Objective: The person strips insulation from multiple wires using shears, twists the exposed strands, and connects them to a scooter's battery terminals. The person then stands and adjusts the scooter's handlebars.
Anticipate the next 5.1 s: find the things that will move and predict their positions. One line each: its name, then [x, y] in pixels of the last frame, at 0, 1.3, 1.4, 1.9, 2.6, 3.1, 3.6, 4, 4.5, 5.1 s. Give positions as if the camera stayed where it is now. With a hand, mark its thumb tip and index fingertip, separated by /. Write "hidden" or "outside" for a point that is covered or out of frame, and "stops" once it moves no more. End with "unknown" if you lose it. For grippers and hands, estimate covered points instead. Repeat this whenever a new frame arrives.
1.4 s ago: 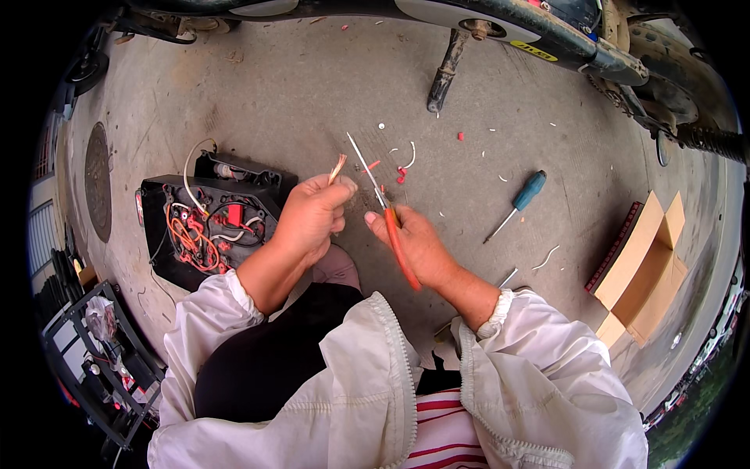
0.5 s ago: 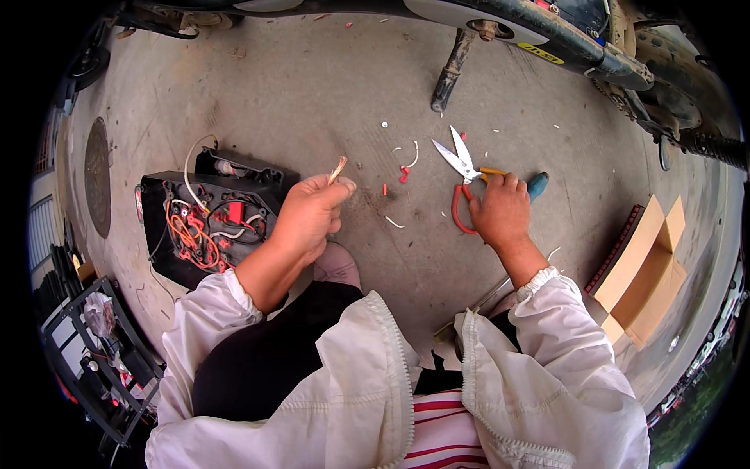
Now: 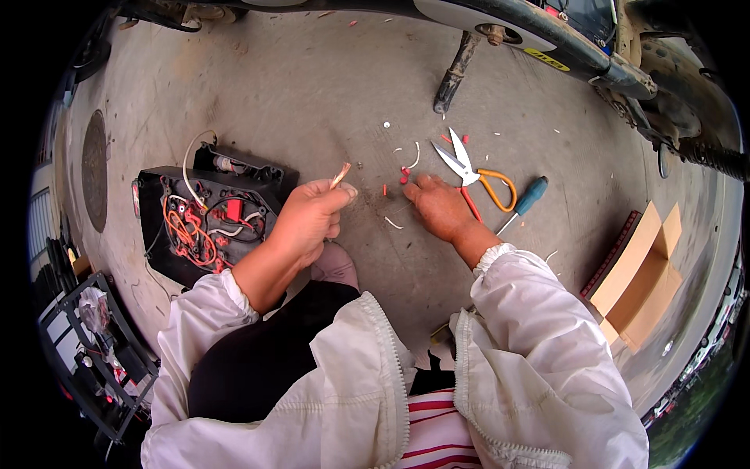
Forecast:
short red wire with ring terminal and stripped end: [333, 186] [351, 199] [352, 198] [354, 200] [359, 214] [365, 223] [354, 207] [331, 183] stops
thin twist of copper strands: hidden hidden hidden hidden [384, 213] [382, 208] [381, 204] [362, 180] stops
left hand: [352, 191]/[349, 195] [370, 213]/[372, 215] [371, 214]/[372, 216] [373, 220]/[370, 221] [378, 220]/[385, 205] [376, 216]/[375, 211] [370, 211]/[365, 214] [350, 182]/[349, 194] [351, 186]/[351, 195] [352, 189]/[351, 197]
right hand: [421, 204]/[413, 193] [392, 212]/[401, 205] [393, 213]/[399, 203] [393, 224]/[395, 211] [394, 211]/[403, 220] [397, 216]/[402, 226] [388, 212]/[393, 212] [425, 205]/[415, 189] [419, 197]/[411, 190] [416, 199]/[413, 192]

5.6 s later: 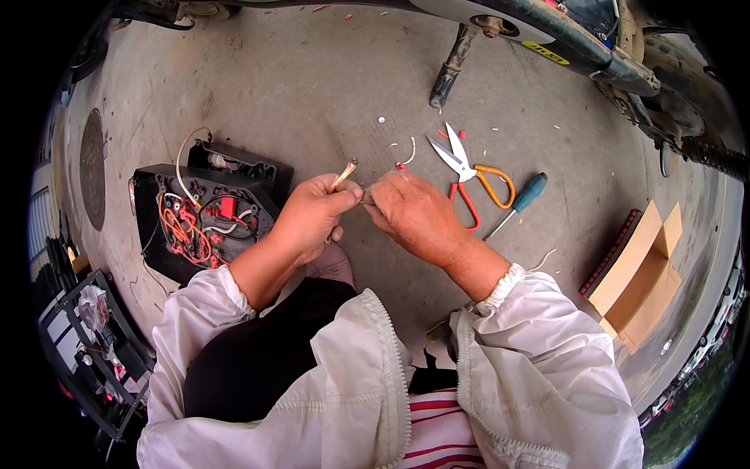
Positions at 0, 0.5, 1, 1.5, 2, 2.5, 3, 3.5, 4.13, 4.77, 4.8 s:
short red wire with ring terminal and stripped end: [334, 185] [340, 188] [344, 190] [348, 199] [332, 180] [335, 183] [336, 183] [344, 191] [347, 194] [338, 183] [338, 183]
thin twist of copper strands: [364, 198] [372, 202] [371, 203] [373, 206] [366, 194] [370, 198] [370, 198] [371, 205] [378, 208] [375, 201] [375, 201]
left hand: [359, 190]/[358, 198] [365, 198]/[364, 200] [365, 203]/[363, 208] [363, 210]/[358, 202] [357, 197]/[355, 199] [360, 200]/[359, 202] [360, 203]/[358, 204] [361, 208]/[359, 207] [366, 210]/[361, 210] [366, 198]/[363, 200] [366, 197]/[363, 200]
right hand: [376, 208]/[382, 198] [383, 209]/[387, 197] [385, 208]/[385, 195] [386, 209]/[388, 192] [383, 208]/[387, 200] [380, 215]/[381, 212] [383, 217]/[382, 212] [384, 219]/[386, 213] [395, 196]/[399, 189] [386, 207]/[387, 199] [386, 206]/[387, 198]

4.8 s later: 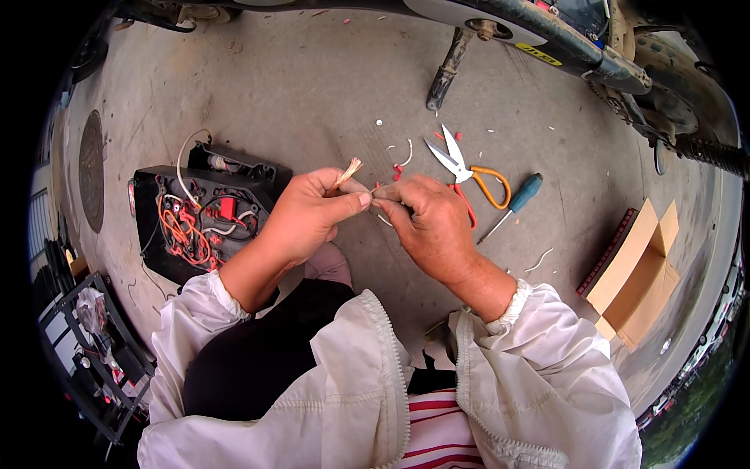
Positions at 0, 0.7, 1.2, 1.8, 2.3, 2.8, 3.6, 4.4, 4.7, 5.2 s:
short red wire with ring terminal and stripped end: [337, 183] [340, 195] [350, 202] [349, 193] [345, 195] [347, 197] [351, 202] [362, 210] [368, 221] [328, 159]
left hand: [365, 197]/[362, 200] [363, 198]/[360, 210] [363, 216]/[356, 214] [365, 202]/[364, 208] [364, 208]/[359, 218] [366, 204]/[366, 211] [367, 209]/[368, 219] [357, 206]/[380, 215] [364, 225]/[370, 236] [326, 170]/[334, 177]
right hand: [384, 205]/[385, 198] [380, 216]/[379, 203] [383, 213]/[385, 210] [381, 222]/[377, 190] [386, 215]/[382, 206] [379, 219]/[380, 198] [377, 209]/[389, 218] [377, 199]/[361, 201] [379, 200]/[370, 206] [393, 156]/[384, 146]

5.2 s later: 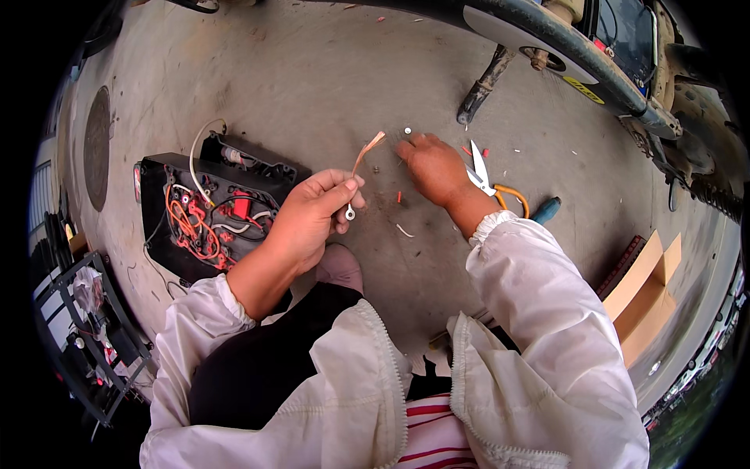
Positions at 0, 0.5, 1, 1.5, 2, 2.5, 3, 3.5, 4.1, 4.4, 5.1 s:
shears with red and orange handles: [487, 190] [487, 190] [487, 190] [488, 192] [479, 206] [424, 234] [418, 243] [418, 242] [414, 241] stops
short red wire with ring terminal and stripped end: [356, 168] [351, 162] [360, 160] [366, 165] [375, 173] [402, 204] [404, 204] [410, 196] [403, 201] [404, 208] [398, 199]
left hand: [354, 180]/[361, 187] [348, 173]/[357, 179] [356, 171]/[364, 175] [366, 178]/[374, 174] [370, 192]/[378, 189] [388, 211]/[395, 220] [386, 218]/[380, 234] [386, 217]/[391, 231] [375, 212]/[369, 234] [369, 210]/[354, 235] [377, 211]/[380, 229]
right hand: [417, 165]/[408, 154] [410, 161]/[407, 156] [455, 197]/[460, 199] [491, 219]/[510, 203] [465, 221]/[485, 218] [417, 265]/[433, 253] [411, 269]/[428, 257] [406, 261]/[414, 272] [402, 260]/[419, 257] [406, 263]/[428, 247] [401, 260]/[428, 253]

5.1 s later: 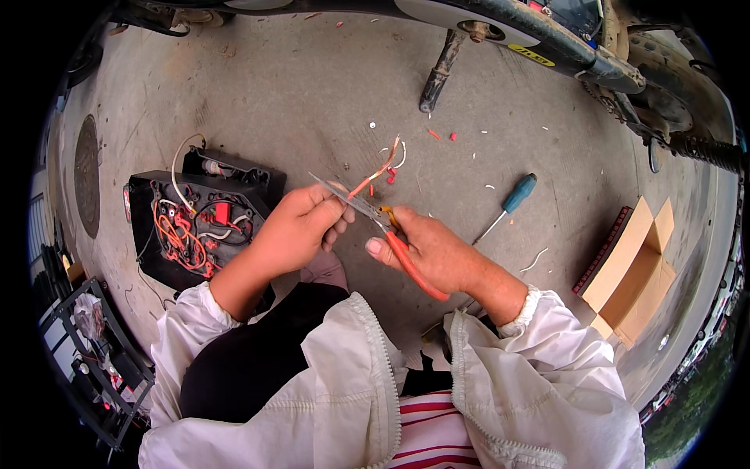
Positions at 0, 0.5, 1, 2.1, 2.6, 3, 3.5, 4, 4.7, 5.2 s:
shears with red and orange handles: [381, 223] [373, 219] [367, 217] [378, 198] [382, 206] [377, 206] [371, 203] [378, 192] [385, 192] [383, 202]
short red wire with ring terminal and stripped end: [361, 186] [354, 181] [347, 174] [359, 156] [359, 176] [358, 173] [351, 165] [355, 162] [361, 159] [363, 168]
left hand: [342, 200]/[347, 218] [360, 201]/[330, 210] [358, 198]/[329, 204] [342, 180]/[337, 179] [341, 201]/[351, 209] [364, 199]/[343, 204] [364, 190]/[318, 208] [360, 183]/[339, 197] [342, 173]/[348, 178] [364, 188]/[343, 196]
right hand: [369, 245]/[399, 239] [359, 239]/[391, 238] [350, 237]/[386, 238] [358, 221]/[395, 221] [372, 236]/[400, 203] [366, 232]/[397, 223] [356, 224]/[388, 219] [356, 213]/[393, 207] [371, 219]/[400, 189] [370, 217]/[394, 222]

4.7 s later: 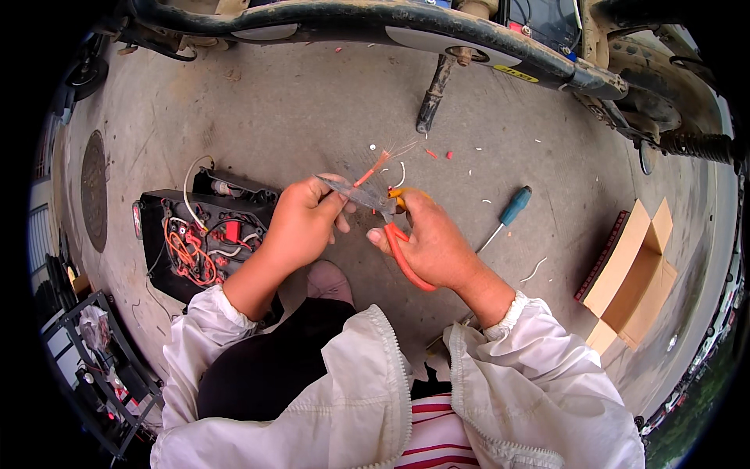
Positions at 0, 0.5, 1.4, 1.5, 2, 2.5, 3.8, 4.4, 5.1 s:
shears with red and orange handles: [386, 210] [384, 219] [433, 187] [410, 210] [394, 230] [380, 222] [391, 205] [384, 210] [378, 218]
short red wire with ring terminal and stripped end: [362, 179] [364, 188] [341, 179] [344, 176] [364, 199] [356, 189] stops
left hand: [345, 193]/[350, 198] [365, 207]/[347, 215] [344, 193]/[337, 210] [341, 190]/[347, 198] [349, 210]/[361, 217] [364, 212]/[342, 220] [326, 172]/[325, 171] [347, 194]/[354, 197] [370, 204]/[337, 220]
right hand: [372, 235]/[399, 206] [371, 233]/[395, 238] [420, 191]/[432, 210] [399, 217]/[414, 225] [381, 246]/[398, 231] [371, 242]/[398, 237] [374, 222]/[405, 217] [370, 237]/[392, 207] [366, 235]/[391, 235]

